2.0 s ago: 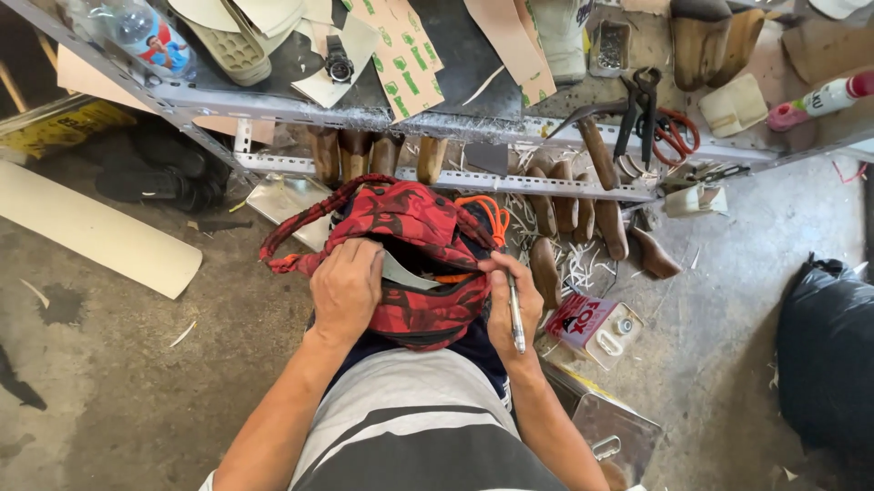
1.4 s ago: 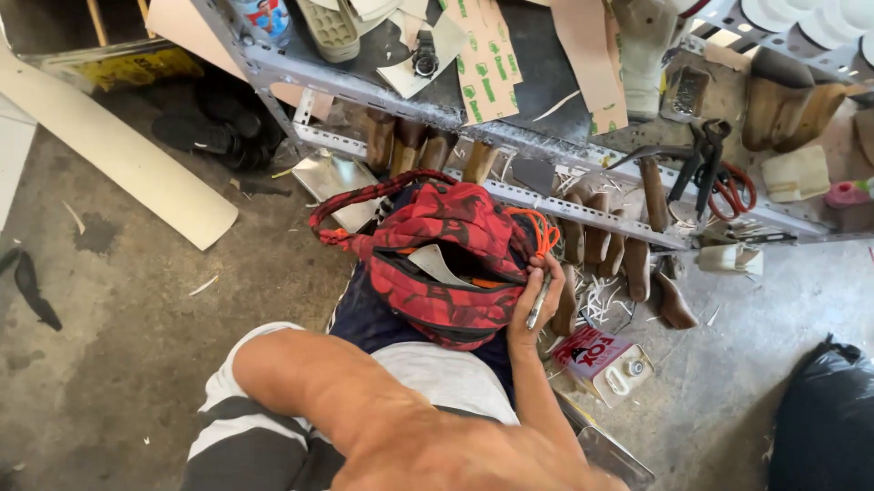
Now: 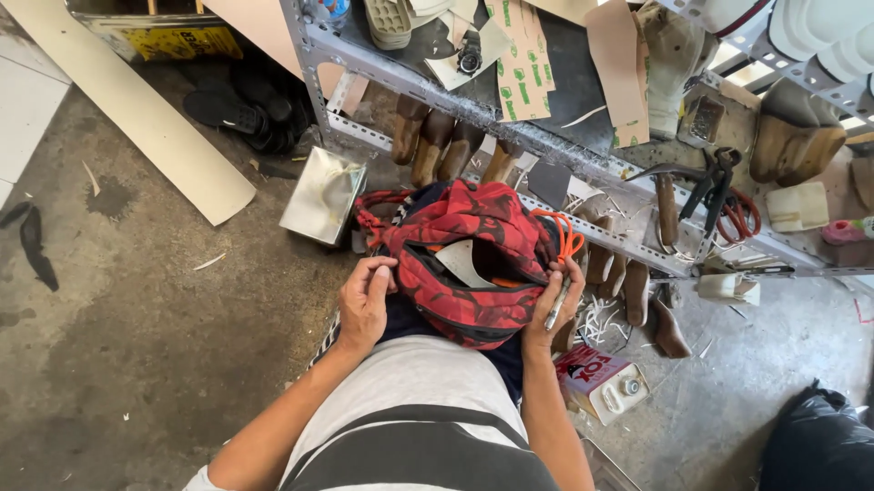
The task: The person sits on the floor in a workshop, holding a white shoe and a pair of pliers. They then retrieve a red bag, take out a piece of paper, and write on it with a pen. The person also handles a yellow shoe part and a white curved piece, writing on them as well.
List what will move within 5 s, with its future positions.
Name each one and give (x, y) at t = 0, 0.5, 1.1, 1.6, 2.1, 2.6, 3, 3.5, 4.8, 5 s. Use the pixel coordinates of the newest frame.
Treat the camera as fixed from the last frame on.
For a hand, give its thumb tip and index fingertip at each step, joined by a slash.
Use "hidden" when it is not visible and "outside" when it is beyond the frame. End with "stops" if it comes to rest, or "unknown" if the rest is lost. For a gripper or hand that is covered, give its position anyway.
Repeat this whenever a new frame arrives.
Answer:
red camouflage backpack: (468, 266) (470, 247) (524, 265) (513, 268) (491, 266) (481, 266) (483, 268) (482, 267) (476, 262) (468, 259)
clear pen with black grip: (557, 303) (535, 315) (653, 394) (616, 310) (542, 294) (534, 290) (532, 291) (532, 292) (529, 289) (523, 286)
left hand: (381, 267)/(393, 261) (409, 239)/(388, 207) (433, 264)/(419, 242) (438, 256)/(425, 212) (451, 250)/(449, 222) (446, 246)/(445, 218) (446, 245)/(444, 218) (438, 244)/(444, 219) (429, 230)/(433, 211) (420, 187)/(408, 157)
right hand: (561, 270)/(569, 256) (528, 275)/(530, 267) (627, 344)/(594, 327) (601, 265)/(608, 250) (538, 256)/(537, 244) (531, 253)/(527, 242) (529, 253)/(526, 242) (529, 253)/(525, 242) (525, 250)/(521, 239) (520, 246)/(517, 235)

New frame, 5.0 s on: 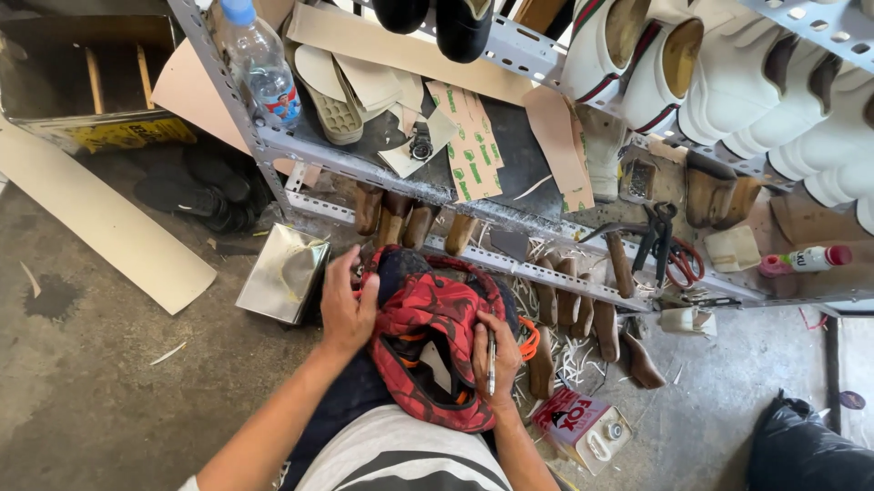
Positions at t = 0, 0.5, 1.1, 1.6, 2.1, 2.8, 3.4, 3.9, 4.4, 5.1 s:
red camouflage backpack: (433, 341) (433, 340) (443, 336) (441, 335) (440, 339) (433, 344) (360, 343) (453, 366) (476, 381) (462, 364)
clear pen with black grip: (490, 363) (490, 367) (497, 366) (495, 363) (503, 366) (468, 408) (431, 419) (553, 397) (587, 424) (483, 374)
left hand: (378, 276)/(364, 248) (399, 117)/(418, 98) (387, 90)/(393, 92) (399, 115)/(388, 89) (389, 223)/(390, 211) (395, 354)/(390, 322) (314, 440)/(316, 408) (371, 350)/(374, 329) (402, 408)/(405, 396) (432, 397)/(410, 409)
right hand: (483, 323)/(478, 312) (484, 327)/(481, 317) (490, 325)/(487, 315) (490, 323)/(486, 314) (495, 328)/(493, 316) (442, 376)/(440, 352) (403, 398)/(409, 372) (541, 354)/(552, 345) (569, 391)/(565, 376) (476, 339)/(472, 329)

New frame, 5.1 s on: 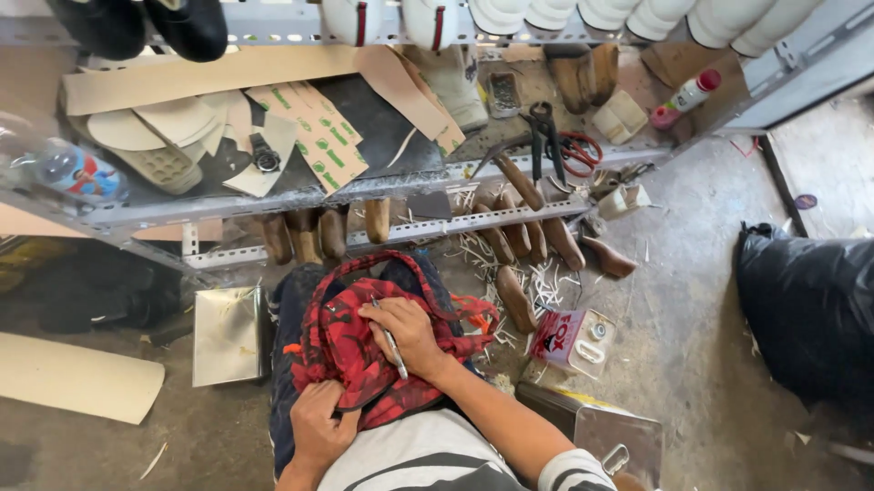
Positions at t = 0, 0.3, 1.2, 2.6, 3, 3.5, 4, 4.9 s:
red camouflage backpack: (371, 348) (362, 342) (367, 335) (366, 330) (367, 331) (368, 337) (315, 358) (315, 358)
clear pen with black grip: (392, 348) (401, 316) (431, 84) (481, 93) (461, 75) (566, 136) (373, 395) (455, 372)
yellow strip: hidden hidden hidden (448, 81) (439, 76) (528, 91) (341, 331) (347, 353)
beige cap: (453, 90) (453, 90) (439, 93) (409, 113) stops
left hand: (356, 391)/(341, 412) (342, 389)/(326, 412) (325, 377)/(317, 399) (321, 373)/(312, 396) (322, 373)/(323, 393) (339, 390)/(324, 394) (358, 352)/(334, 300) (275, 337)/(308, 288)
right hand: (372, 319)/(362, 311) (373, 288)/(365, 276) (437, 72)/(447, 83) (478, 85)/(478, 77) (470, 77)/(464, 77) (555, 99)/(565, 101) (332, 376)/(332, 355) (400, 355)/(408, 334)

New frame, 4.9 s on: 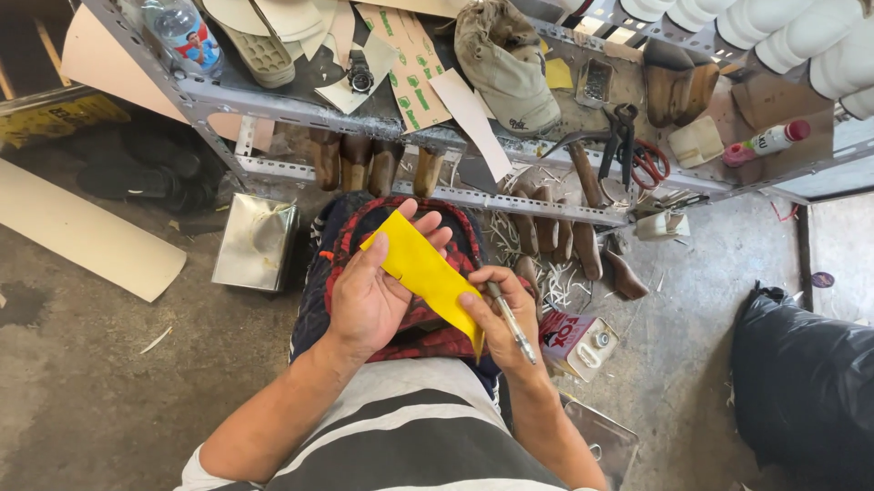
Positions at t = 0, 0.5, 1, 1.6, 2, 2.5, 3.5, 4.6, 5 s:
clear pen with black grip: (512, 323) (499, 330) (487, 323) (492, 338) (496, 332) (488, 335) (543, 286) (545, 304) (543, 299)
yellow strip: (426, 276) (421, 292) (434, 283) (443, 290) (442, 292) (442, 291) (421, 296) (459, 329) (461, 318)
left hand: (380, 237)/(411, 204) (390, 241)/(412, 199) (401, 263)/(449, 220) (399, 271)/(452, 230) (400, 272)/(451, 229) (399, 274)/(449, 230) (324, 254)/(347, 205) (430, 348)/(463, 307) (438, 316)/(466, 293)
right hand: (465, 294)/(474, 278) (468, 302)/(471, 280) (440, 298)/(441, 275) (440, 307)/(448, 297) (443, 303)/(451, 293) (435, 305)/(442, 296) (482, 253)/(490, 237) (485, 303)/(477, 300) (487, 296)/(484, 290)

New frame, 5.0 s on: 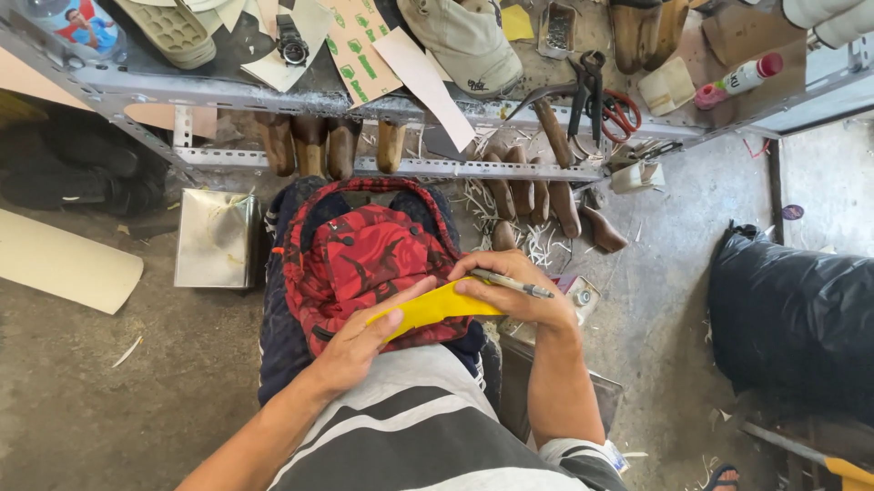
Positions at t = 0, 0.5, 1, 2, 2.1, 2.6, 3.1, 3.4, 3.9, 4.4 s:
clear pen with black grip: (512, 284) (508, 279) (466, 290) (413, 108) (393, 95) (338, 24) (368, 24) (394, 34) outside (403, 75)
yellow strip: (434, 306) (427, 285) (414, 282) (530, 56) stops
white curved piece: (291, 48) (291, 48) (291, 48) (291, 48) (291, 48) (302, 15) (313, 32) (331, 39) (324, 3) (354, 99)
white curved piece: hidden hidden hidden hidden hidden hidden hidden (302, 71) (321, 52) (321, 52)
black wristwatch: (292, 48) (292, 48) (292, 48) (292, 48) (290, 45) (280, 33) (223, 1) (240, 16) (249, 33) (257, 43)
left hand: (402, 316)/(431, 285) (377, 284)/(404, 253) (373, 268)/(403, 244) (310, 65)/(265, 11) (322, 54)/outside (301, 37)/(254, 1) outside (258, 21)/outside (261, 33)/outside (305, 103)/(303, 80)
right hand: (453, 287)/(449, 281) (450, 268)/(447, 255) (413, 289)/(412, 253) (390, 76)/(384, 66) (372, 68)/(368, 55) (309, 23)/outside outside (373, 7)/(374, 1) outside (382, 54)/(385, 49)

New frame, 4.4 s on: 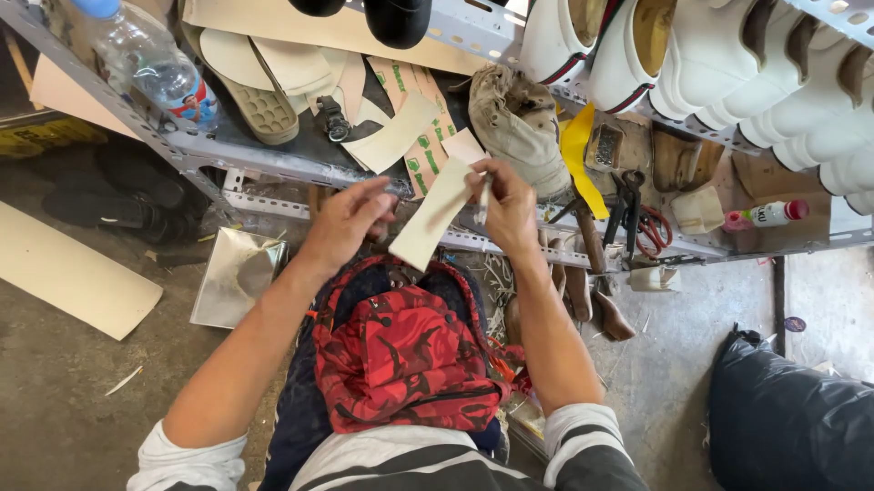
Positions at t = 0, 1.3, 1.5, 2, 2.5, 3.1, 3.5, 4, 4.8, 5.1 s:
clear pen with black grip: (483, 198) outside outside (544, 464) (496, 446) (527, 413) (494, 427) outside outside outside
white curved piece: (434, 213) outside outside outside (426, 409) (472, 366) (480, 377) (494, 443) outside outside
left hand: (388, 209)/(388, 185) (402, 423)/(433, 392) (404, 440)/(438, 381) (438, 439)/(475, 396) (399, 390)/(383, 343) (464, 460)/(414, 367) (465, 423)/(428, 327) (433, 397)/(472, 373) (433, 457)/(513, 459) (431, 465)/(512, 462)
right hand: (469, 178)/(471, 172) (529, 446)/(526, 457) (504, 444)/(501, 441) (486, 438)/(480, 422) (455, 435)/(451, 385) (487, 377)/(495, 362) (450, 395)/(455, 383) outside/(497, 461) outside outside

